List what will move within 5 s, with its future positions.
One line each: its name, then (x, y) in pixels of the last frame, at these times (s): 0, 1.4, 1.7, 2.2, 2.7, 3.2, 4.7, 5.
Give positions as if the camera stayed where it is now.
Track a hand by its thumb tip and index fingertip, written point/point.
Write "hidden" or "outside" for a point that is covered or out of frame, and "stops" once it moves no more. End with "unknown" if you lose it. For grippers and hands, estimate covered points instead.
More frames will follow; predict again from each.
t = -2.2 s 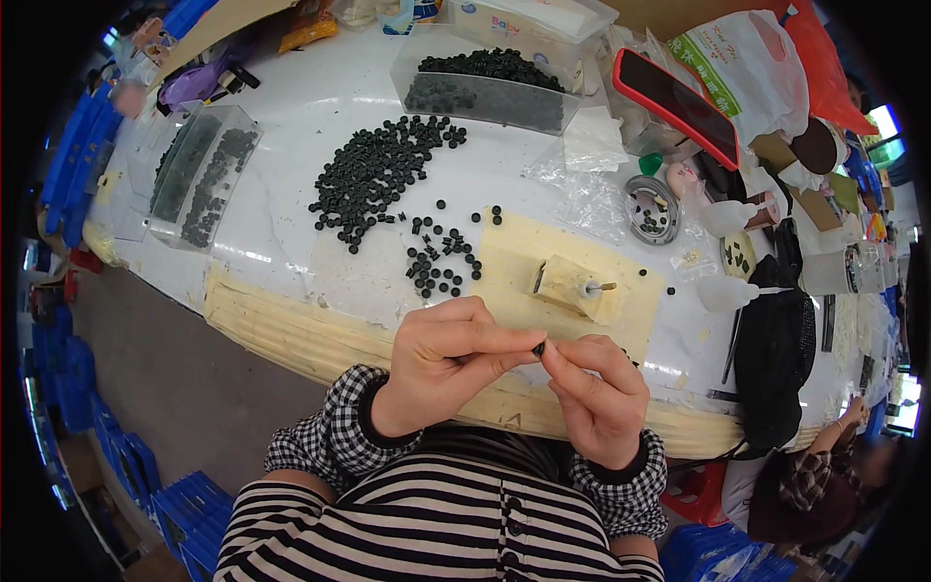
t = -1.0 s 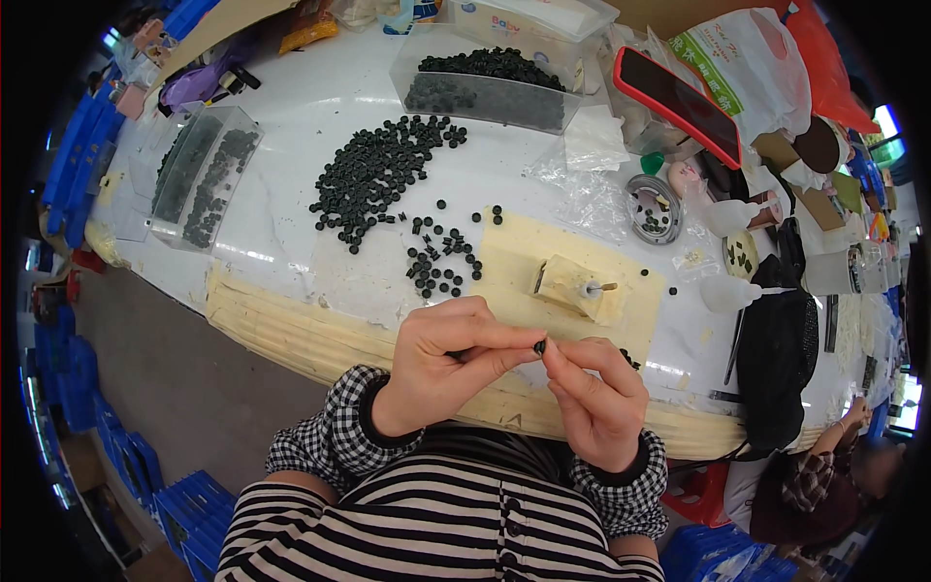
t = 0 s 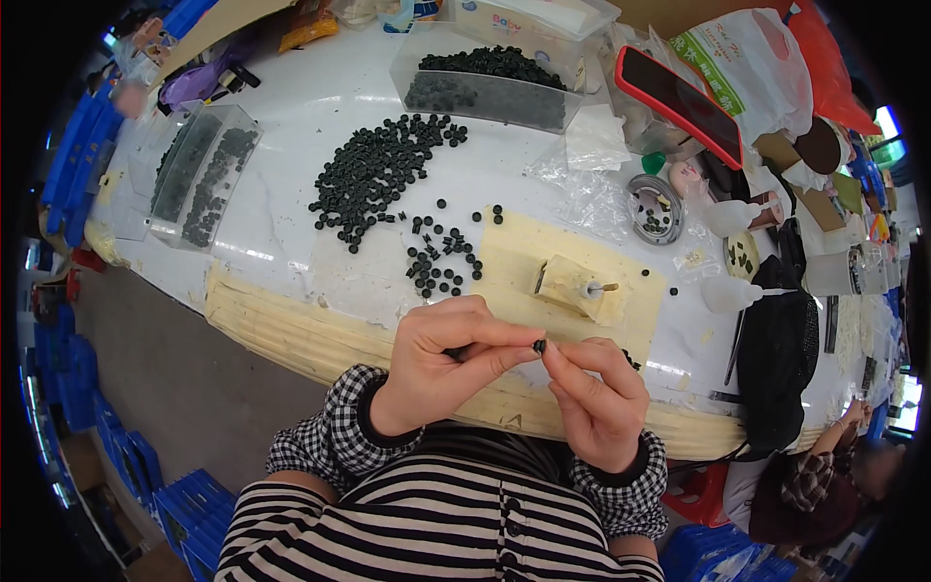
small black button: (540, 346) hidden (446, 323) (446, 323) hidden hidden hidden hidden
small black button: hidden hidden hidden (541, 357) (503, 315) (495, 309) (536, 336) (534, 335)
handful of small black parts: (455, 352) (468, 356) (479, 368) (489, 388) (465, 352) (453, 351) hidden hidden
thin glue applicator pick: (607, 288) (607, 288) (607, 288) (607, 288) (607, 288) (607, 288) (579, 332) (577, 332)
left hand: (525, 358)/(531, 335) (477, 319)/(525, 295) (490, 334)/(539, 309) (521, 346)/(546, 352) (485, 308)/(511, 316) (475, 302)/(503, 308) (515, 321)/(546, 325) (514, 321)/(545, 324)
right hand: (547, 381)/(542, 348) (548, 369)/(551, 347) (537, 362)/(531, 334) (542, 369)/(552, 344) (529, 386)/(554, 381) (490, 411)/(540, 415) (607, 332)/(599, 323) (600, 331)/(595, 320)

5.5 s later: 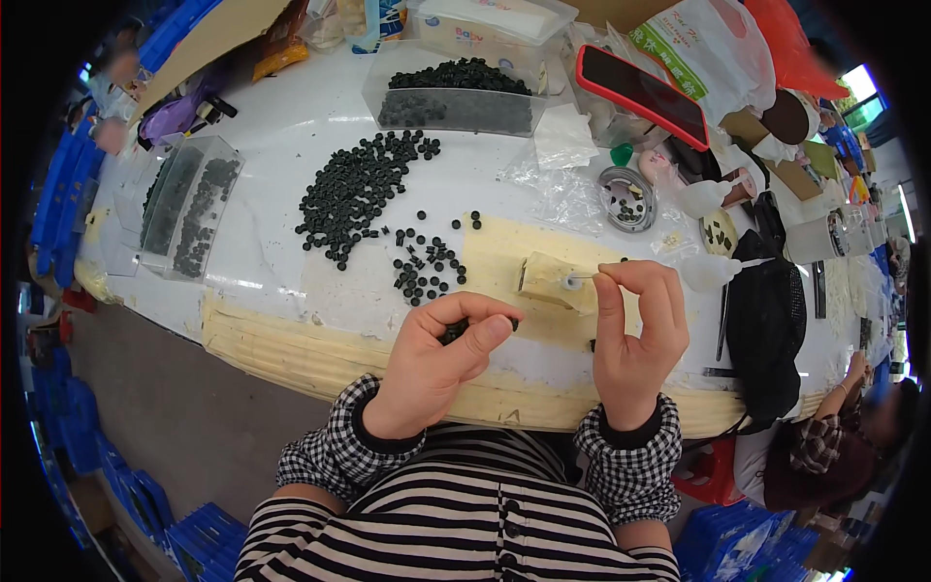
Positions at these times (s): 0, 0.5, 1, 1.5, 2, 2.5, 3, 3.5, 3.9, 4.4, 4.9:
handful of small black parts: (452, 332) (446, 345) stops
left hand: (500, 322)/(517, 319) (512, 343)/(514, 316) stops
right hand: (600, 279)/(613, 277) (536, 364)/(535, 329) stops

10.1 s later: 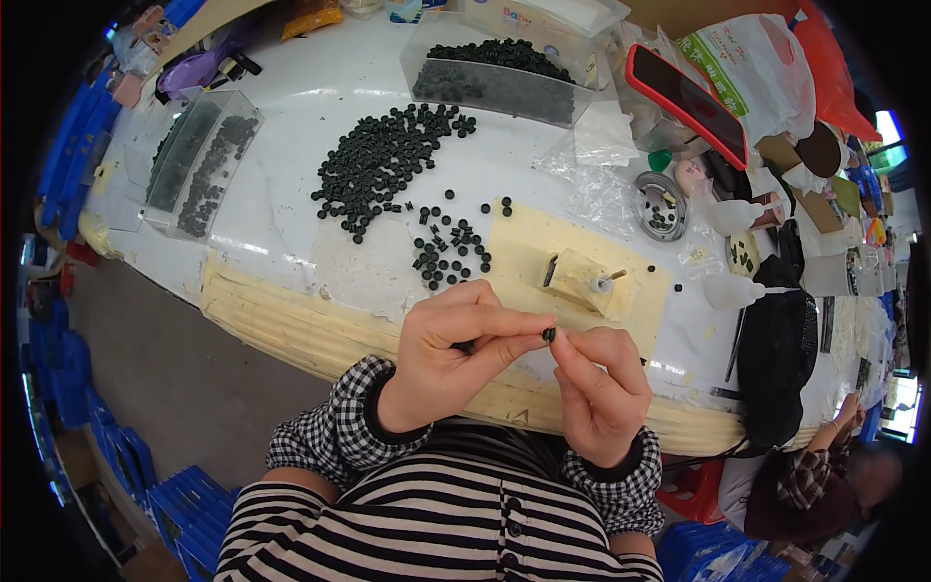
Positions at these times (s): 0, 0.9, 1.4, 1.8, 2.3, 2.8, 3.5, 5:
small black button: (548, 335) (542, 324) (512, 323) (487, 321) (455, 319) (455, 319) hidden hidden
small black button: hidden hidden hidden (528, 353) (550, 356) (551, 351) (539, 325) (537, 333)
handful of small black parts: (464, 346) (460, 342) (432, 316) (475, 356) (492, 390) (489, 378) (486, 362) (479, 332)
left hand: (534, 347)/(542, 321) (515, 329)/(532, 307) (428, 260)/(476, 250) (487, 315)/(537, 295) (526, 343)/(553, 356) (527, 336)/(550, 351) (517, 313)/(542, 326) (519, 325)/(540, 330)
right hand: (551, 366)/(551, 335) (557, 361)/(561, 328) (562, 364)/(568, 336) (540, 363)/(541, 336) (545, 367)/(560, 338) (548, 363)/(562, 338) (625, 281)/(635, 262) (645, 283)/(654, 280)

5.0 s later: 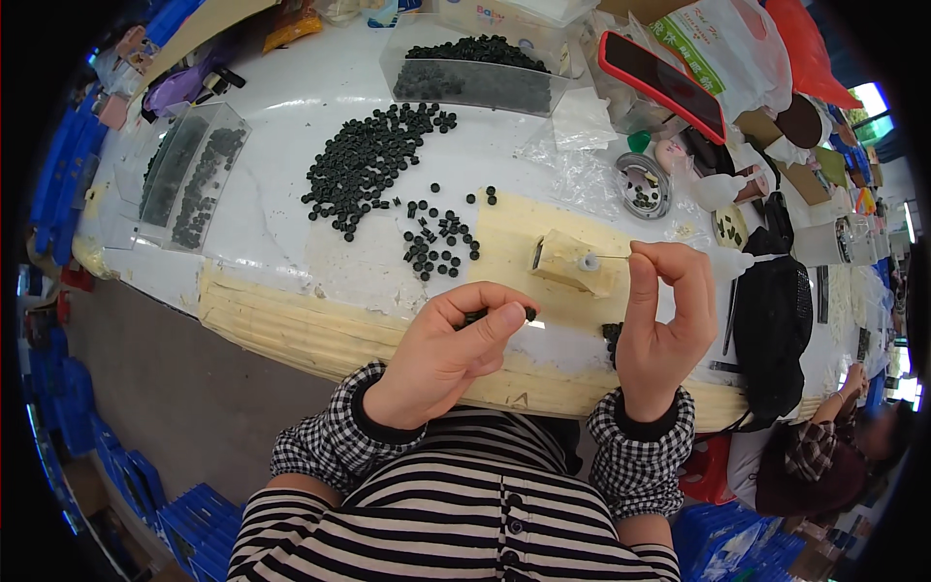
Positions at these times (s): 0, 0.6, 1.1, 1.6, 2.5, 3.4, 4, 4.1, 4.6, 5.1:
small black button: (529, 314) (527, 307) (537, 312) (537, 316) (528, 320) (528, 328) (531, 330) (531, 331) (483, 280) hidden
handful of small black parts: (473, 317) (453, 320) (454, 337) (454, 341) (442, 343) (441, 351) (444, 351) (444, 351) (420, 313) (461, 328)
left hand: (511, 308)/(532, 311) (518, 316)/(521, 296) (522, 327)/(531, 300) (521, 328)/(532, 301) (512, 331)/(519, 310) (512, 337)/(519, 316) (515, 340)/(524, 316) (517, 339)/(525, 318) (468, 289)/(476, 267) (446, 268)/(512, 262)
right hand: (632, 258)/(641, 255) (548, 342)/(543, 305) (543, 345)/(545, 309) (543, 349)/(543, 314) unknown

